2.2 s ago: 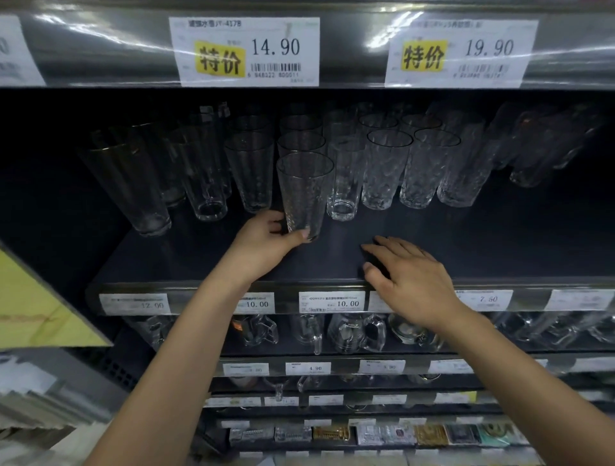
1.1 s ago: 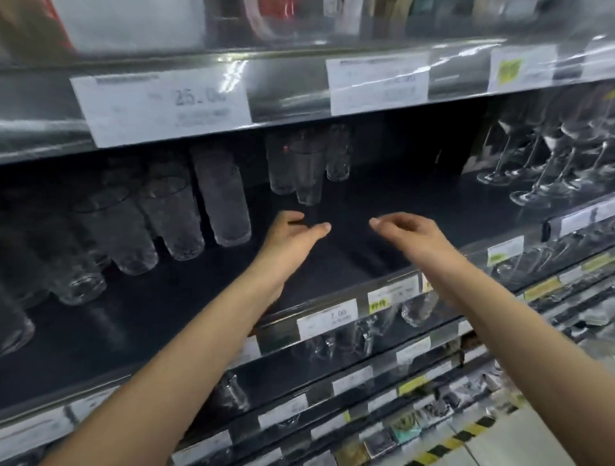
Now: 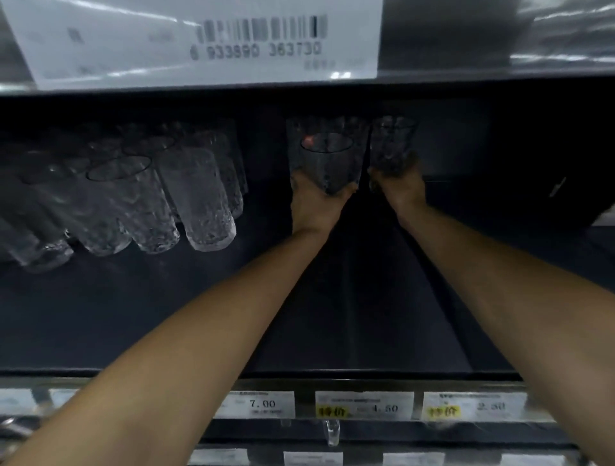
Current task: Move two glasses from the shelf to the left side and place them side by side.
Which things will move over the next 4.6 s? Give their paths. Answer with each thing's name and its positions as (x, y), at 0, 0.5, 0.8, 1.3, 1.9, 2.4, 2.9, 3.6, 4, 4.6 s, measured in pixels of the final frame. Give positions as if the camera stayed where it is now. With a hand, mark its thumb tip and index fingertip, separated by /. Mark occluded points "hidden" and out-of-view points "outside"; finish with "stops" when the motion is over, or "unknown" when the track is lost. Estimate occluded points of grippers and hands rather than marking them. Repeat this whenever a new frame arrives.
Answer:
gold-rimmed clear glass: (327, 166) (331, 171) (329, 205) (67, 291) outside outside outside outside outside outside
dark-rimmed textured glass: (391, 152) (405, 169) (398, 206) (167, 308) outside outside outside (32, 252) (54, 244) (55, 242)
left hand: (355, 182)/(315, 171) (353, 190)/(316, 173) (357, 231)/(328, 200) (103, 332)/(83, 276) outside outside outside outside outside outside
right hand: (365, 163)/(389, 158) (376, 183)/(389, 174) (372, 217)/(376, 205) (154, 326)/(151, 296) outside outside outside/(29, 259) outside/(64, 239) (23, 276)/(84, 240) (25, 277)/(80, 241)

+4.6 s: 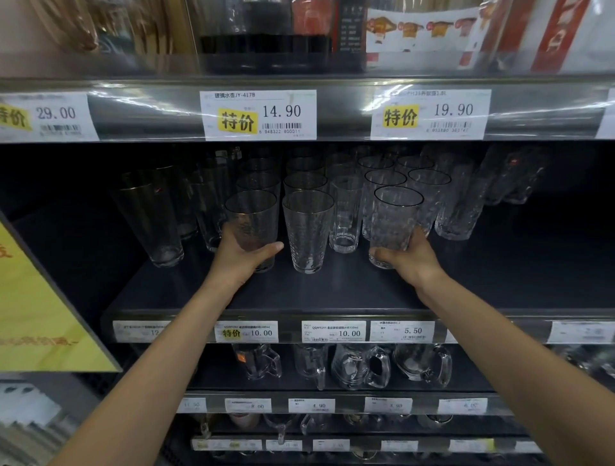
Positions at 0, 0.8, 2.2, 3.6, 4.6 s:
textured glass with red sticker: (502, 175) (502, 175) (502, 175) (496, 173) (543, 208)
dark-rimmed textured glass: (528, 175) (528, 175) (528, 175) (533, 172) (605, 209)
left hand: (282, 246)/(253, 222) (284, 245)/(271, 224) outside (511, 181)/(476, 171) (571, 219)/(521, 208)
right hand: (370, 252)/(390, 228) (372, 250)/(392, 228) outside (525, 175)/(517, 173) (583, 220)/(576, 206)

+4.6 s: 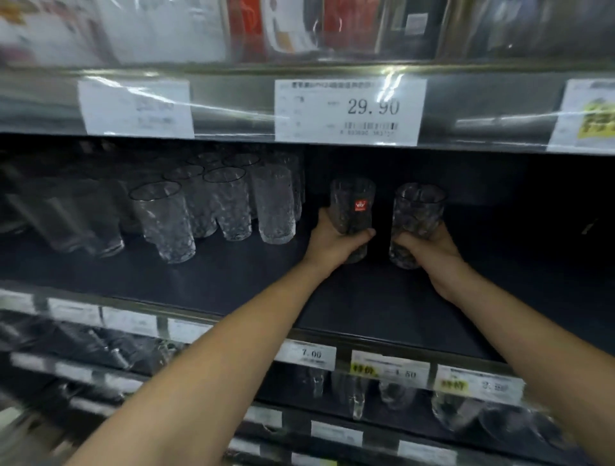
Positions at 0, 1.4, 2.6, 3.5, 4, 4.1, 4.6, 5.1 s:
textured glass with red sticker: (352, 217) (64, 254) (75, 259) (79, 256) (83, 257) (85, 256) (104, 258) (217, 259)
dark-rimmed textured glass: (415, 225) (170, 267) (179, 250) (207, 225) (212, 225) (211, 224) (203, 224) (206, 218)
left hand: (375, 232)/(347, 217) (77, 276)/(84, 242) (93, 281)/(92, 248) (97, 279)/(95, 246) (99, 280)/(98, 245) (101, 279)/(99, 245) (122, 277)/(118, 243) (246, 269)/(225, 248)
right hand: (391, 234)/(400, 219) (154, 282)/(177, 252) (161, 261)/(191, 231) (188, 237)/(219, 218) (193, 234)/(221, 219) (192, 233)/(220, 219) (185, 235)/(236, 224) (296, 294)/(327, 266)

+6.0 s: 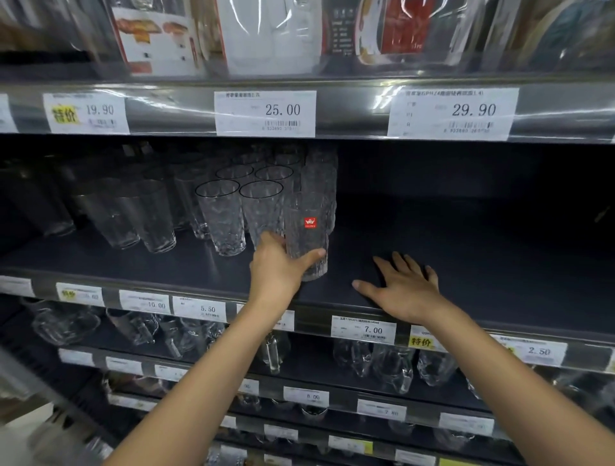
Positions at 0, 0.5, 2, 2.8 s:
textured glass with red sticker: (307, 236) (306, 226) (306, 220) (307, 216)
left hand: (323, 248)/(284, 245) (312, 243)/(289, 236) (304, 240)/(288, 229) (294, 248)/(291, 247)

